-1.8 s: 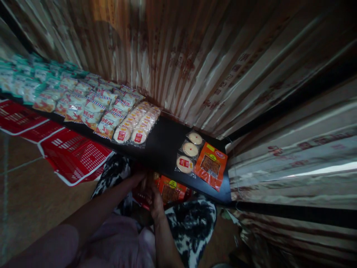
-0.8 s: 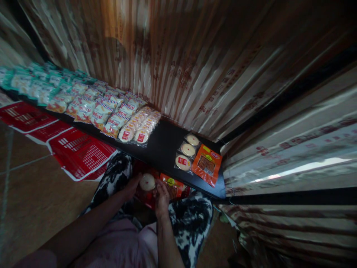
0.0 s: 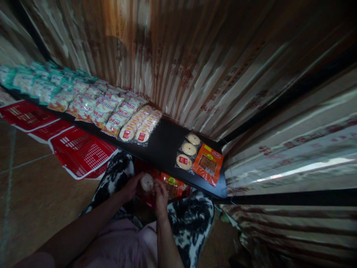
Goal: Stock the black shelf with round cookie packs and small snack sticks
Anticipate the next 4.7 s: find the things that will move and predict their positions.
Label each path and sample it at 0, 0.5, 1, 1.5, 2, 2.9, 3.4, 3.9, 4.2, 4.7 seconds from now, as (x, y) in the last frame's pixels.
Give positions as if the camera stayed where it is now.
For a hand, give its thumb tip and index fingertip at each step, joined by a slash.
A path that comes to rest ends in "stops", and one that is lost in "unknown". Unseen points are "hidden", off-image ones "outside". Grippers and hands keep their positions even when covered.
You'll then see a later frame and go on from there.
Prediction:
round cookie pack with red label: (147, 182) (143, 182) (149, 181) (148, 181) (149, 185) (149, 189) (153, 183) (151, 177) (153, 175) (157, 166)
left hand: (144, 173)/(148, 176) (142, 173)/(145, 178) (144, 175)/(147, 175) (145, 175)/(144, 177) (145, 180)/(146, 178) (147, 187)/(146, 181) (148, 185)/(145, 180) (148, 179)/(146, 177) (149, 176)/(146, 175) (150, 166)/(150, 165)
right hand: (156, 184)/(155, 180) (144, 190)/(145, 182) (149, 186)/(148, 179) (153, 184)/(151, 179) (157, 184)/(155, 179) (164, 182)/(155, 180) (169, 182)/(160, 180) (157, 183)/(154, 177) (156, 182)/(154, 176) (161, 173)/(160, 169)

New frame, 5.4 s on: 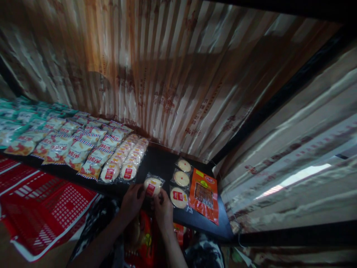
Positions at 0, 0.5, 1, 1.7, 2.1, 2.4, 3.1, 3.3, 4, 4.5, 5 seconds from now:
round cookie pack with red label: (152, 186) (155, 174) (157, 161) (157, 151) (157, 148) (157, 146) (155, 145) stops
left hand: (142, 191)/(144, 188) (148, 186)/(150, 176) (152, 173)/(153, 169) (156, 163)/(159, 159) (156, 160)/(158, 156) (156, 160)/(157, 154) (156, 160)/(157, 152) (156, 160)/(157, 153) (155, 161)/(156, 152) (156, 161)/(157, 157) (169, 177)/(171, 171)
right hand: (156, 194)/(156, 189) (158, 183)/(163, 176) (158, 170)/(158, 166) (158, 159)/(157, 155) (158, 155)/(158, 151) (158, 154)/(158, 150) (157, 152)/(156, 148) (157, 152)/(155, 148) (157, 155)/(155, 149) (159, 159)/(155, 156) (174, 172)/(173, 166)

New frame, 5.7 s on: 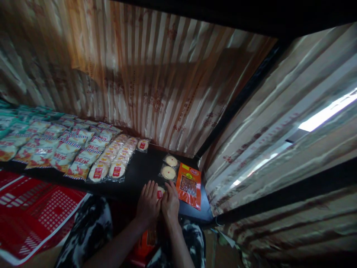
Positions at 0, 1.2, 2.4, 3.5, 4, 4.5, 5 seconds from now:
round cookie pack with red label: (160, 194) (156, 217) (141, 217) (143, 214) (143, 213) (140, 213) (138, 201)
left hand: (158, 198)/(157, 185) (152, 228)/(153, 207) (133, 213)/(142, 212) (140, 219)/(141, 209) (140, 218)/(136, 207) (136, 215)/(133, 207) (134, 205)/(132, 197)
right hand: (167, 192)/(165, 184) (160, 217)/(167, 206) (148, 231)/(147, 219) (141, 231)/(144, 218) (149, 225)/(147, 217) (149, 221)/(150, 214) (149, 209)/(148, 204)

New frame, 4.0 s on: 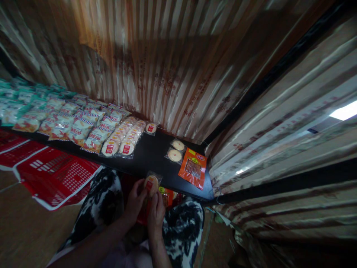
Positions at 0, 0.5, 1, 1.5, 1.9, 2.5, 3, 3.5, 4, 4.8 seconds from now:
round cookie pack with red label: (151, 185) (149, 185) (148, 175) (149, 164) (148, 158) (150, 147) (151, 141) (150, 136) (150, 133) (151, 130)
left hand: (148, 189)/(145, 181) (145, 187)/(142, 180) (143, 178)/(141, 172) (143, 171)/(143, 162) (142, 166)/(143, 156) (145, 157)/(149, 151) (147, 151)/(151, 144) (151, 146)/(152, 141) (151, 142)/(152, 137) (151, 141)/(152, 135)
right hand: (156, 196)/(154, 190) (156, 193)/(156, 188) (156, 183)/(155, 180) (156, 169)/(155, 170) (154, 163)/(154, 164) (156, 152)/(155, 154) (156, 145)/(156, 147) (156, 140)/(155, 141) (156, 137)/(155, 138) (156, 135)/(155, 135)

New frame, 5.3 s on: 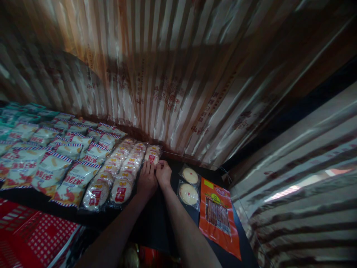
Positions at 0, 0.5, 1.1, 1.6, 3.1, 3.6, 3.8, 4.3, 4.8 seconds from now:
round cookie pack with red label: (189, 194) (189, 194) (194, 196) (179, 195) outside (161, 263) (160, 265) (159, 256) (162, 257)
left hand: (153, 174)/(153, 164) (154, 174)/(153, 164) (156, 179)/(157, 171) (179, 216)/(182, 200) outside outside outside outside/(156, 261) outside
right hand: (160, 164)/(157, 163) (161, 167)/(159, 163) (183, 182)/(182, 175) (186, 202)/(185, 192) outside/(182, 249) outside/(178, 251) outside/(180, 253) outside/(169, 267) outside

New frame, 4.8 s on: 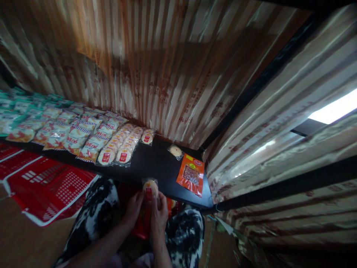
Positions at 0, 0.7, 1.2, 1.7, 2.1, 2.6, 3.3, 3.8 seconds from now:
round cookie pack with red label: (151, 190) (142, 192) (139, 190) (137, 189) (139, 184) (140, 182) (143, 169) (146, 159)
left hand: (146, 192)/(147, 195) (140, 194)/(142, 193) (137, 192)/(138, 192) (133, 187)/(135, 192) (132, 184)/(132, 186) (134, 181)/(131, 184) (135, 172)/(137, 170) (138, 166)/(141, 162)
right hand: (155, 196)/(155, 194) (144, 204)/(145, 196) (138, 205)/(140, 197) (135, 202)/(137, 192) (145, 194)/(145, 189) (146, 185)/(144, 188) (148, 173)/(148, 174) (150, 164)/(151, 161)

